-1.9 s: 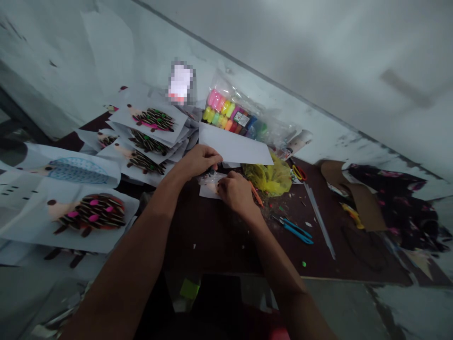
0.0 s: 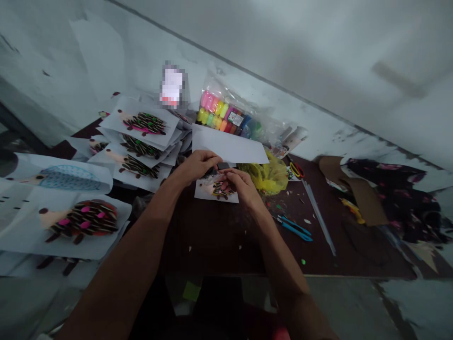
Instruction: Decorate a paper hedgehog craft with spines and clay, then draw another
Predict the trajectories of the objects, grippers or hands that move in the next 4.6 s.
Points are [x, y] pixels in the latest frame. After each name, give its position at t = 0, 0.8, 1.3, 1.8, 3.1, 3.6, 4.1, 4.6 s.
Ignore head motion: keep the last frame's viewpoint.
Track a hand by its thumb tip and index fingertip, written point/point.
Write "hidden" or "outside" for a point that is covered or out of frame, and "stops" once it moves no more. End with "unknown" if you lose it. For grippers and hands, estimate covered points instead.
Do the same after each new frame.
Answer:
clear packet of dark clay: [211, 172] [222, 171] [226, 170] [235, 165] [232, 172] [221, 174] stops
left hand: [221, 159]/[221, 166] [225, 167]/[225, 166] [229, 168]/[227, 163] [241, 163]/[231, 161] [240, 170]/[232, 171] [235, 164]/[235, 168] [242, 168]/[230, 175] [241, 168]/[229, 170]
right hand: [221, 172]/[216, 176] [230, 171]/[233, 165] [233, 174]/[231, 173] [241, 166]/[238, 163] [237, 172]/[235, 173] [245, 167]/[244, 170] [241, 169]/[237, 169] [245, 169]/[239, 163]

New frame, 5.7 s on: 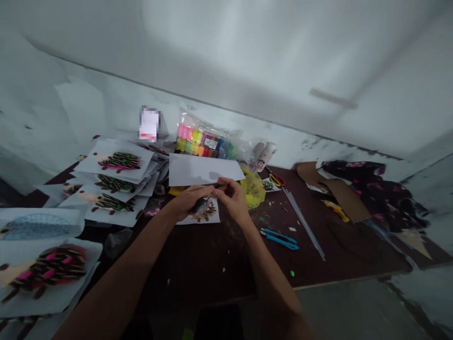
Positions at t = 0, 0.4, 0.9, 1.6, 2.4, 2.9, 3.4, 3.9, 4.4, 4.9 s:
small piece of dark clay: [217, 187] [216, 189] [215, 191] [216, 193] [215, 195] [215, 195] [216, 197] [219, 212] stops
left hand: [219, 186]/[219, 195] [217, 194]/[215, 194] [218, 196]/[216, 202] [218, 191]/[214, 200] [218, 195]/[212, 202] [216, 198]/[214, 199] [216, 200]/[216, 200] [208, 195]/[211, 193] stops
right hand: [212, 190]/[217, 180] [220, 187]/[219, 187] [218, 194]/[214, 190] [219, 195]/[217, 196] [217, 197]/[214, 196] [216, 197]/[215, 197] [218, 198]/[217, 200] [220, 211]/[217, 213] stops

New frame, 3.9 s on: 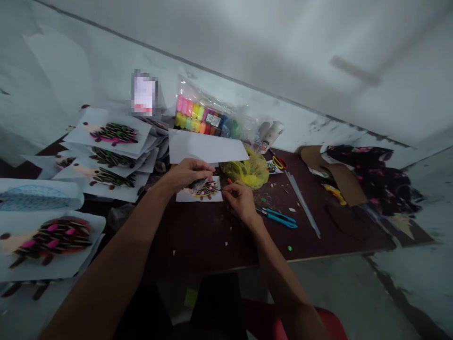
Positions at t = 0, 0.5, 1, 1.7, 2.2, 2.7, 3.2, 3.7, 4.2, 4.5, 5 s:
clear packet of dark clay: [198, 184] [200, 184] [200, 184] [200, 184] [199, 184] [200, 185] [201, 197] [202, 210] [199, 226] [198, 228] [203, 220]
left hand: [213, 174]/[216, 173] [214, 174]/[216, 173] [214, 175]/[216, 175] [215, 173]/[216, 175] [215, 174]/[214, 179] [214, 175]/[214, 180] [215, 180]/[215, 185] [216, 200]/[218, 207] [212, 215]/[218, 220] [211, 217]/[218, 221] [218, 207]/[223, 211]
right hand: [224, 191]/[221, 193] [222, 192]/[219, 193] [221, 193]/[217, 193] [223, 195]/[218, 194] [220, 196]/[216, 194] [221, 197]/[217, 197] [221, 201]/[217, 198] [222, 202]/[218, 200] [227, 199]/[218, 197] [225, 203]/[217, 200] [232, 193]/[228, 192]

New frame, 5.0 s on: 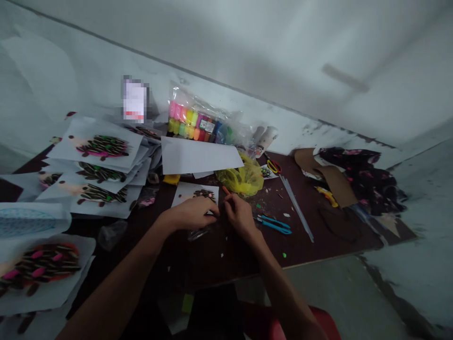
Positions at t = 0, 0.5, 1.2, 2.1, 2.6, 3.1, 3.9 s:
small hedgehog craft card: [196, 195] [198, 198] [198, 196] [205, 192] [210, 167] [167, 123] [144, 128]
clear packet of dark clay: [197, 232] hidden hidden [174, 196] [178, 189] [186, 192] [189, 194]
left hand: [213, 218]/[218, 222] [175, 189]/[178, 191] [177, 187]/[180, 187] [185, 179]/[183, 184] [184, 167]/[190, 171] [193, 173]/[197, 177] [196, 175]/[199, 178]
right hand: [227, 202]/[223, 200] [218, 190]/[218, 193] [218, 187]/[216, 187] [221, 183]/[219, 184] [225, 168]/[222, 164] [176, 130]/[178, 125] [164, 131]/[153, 118]

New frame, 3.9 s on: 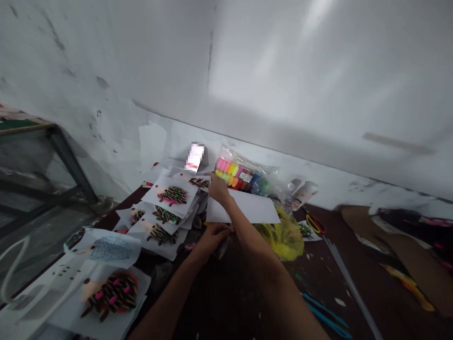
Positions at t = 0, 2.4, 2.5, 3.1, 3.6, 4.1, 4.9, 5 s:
clear packet of dark clay: [223, 247] hidden [227, 238] [229, 239] stops
large white paper sheet: [243, 207] hidden [282, 206] [280, 192] [279, 181] [274, 190] stops

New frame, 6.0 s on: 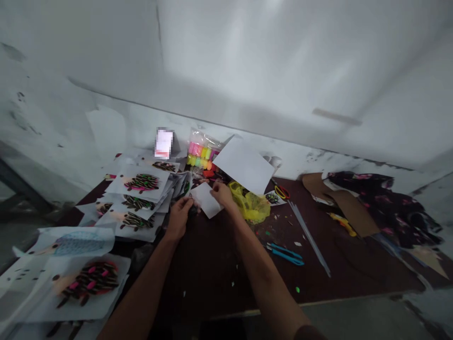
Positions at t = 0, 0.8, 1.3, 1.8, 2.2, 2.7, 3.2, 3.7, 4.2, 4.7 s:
clear packet of dark clay: [193, 208] [203, 206] [213, 206] [222, 200] hidden hidden hidden hidden hidden hidden
small blank white card: [206, 200] [212, 241] stops
packet of peach clay: [197, 194] [197, 194] [197, 194] [197, 194] [197, 194] [204, 194] stops
left hand: [197, 196]/[194, 201] [203, 198]/[200, 195] [212, 199]/[206, 202] [200, 200]/[202, 201] [208, 211]/[210, 214] [206, 210]/[211, 205] [193, 210]/[198, 206] [203, 211]/[208, 207] stops
right hand: [212, 191]/[211, 191] [212, 208]/[209, 211] [217, 201]/[219, 209] [229, 195]/[224, 199] [212, 198]/[210, 200] [214, 200]/[210, 197] [214, 209]/[206, 208] [210, 182]/[207, 180] [208, 177]/[208, 172] [213, 179]/[209, 176]

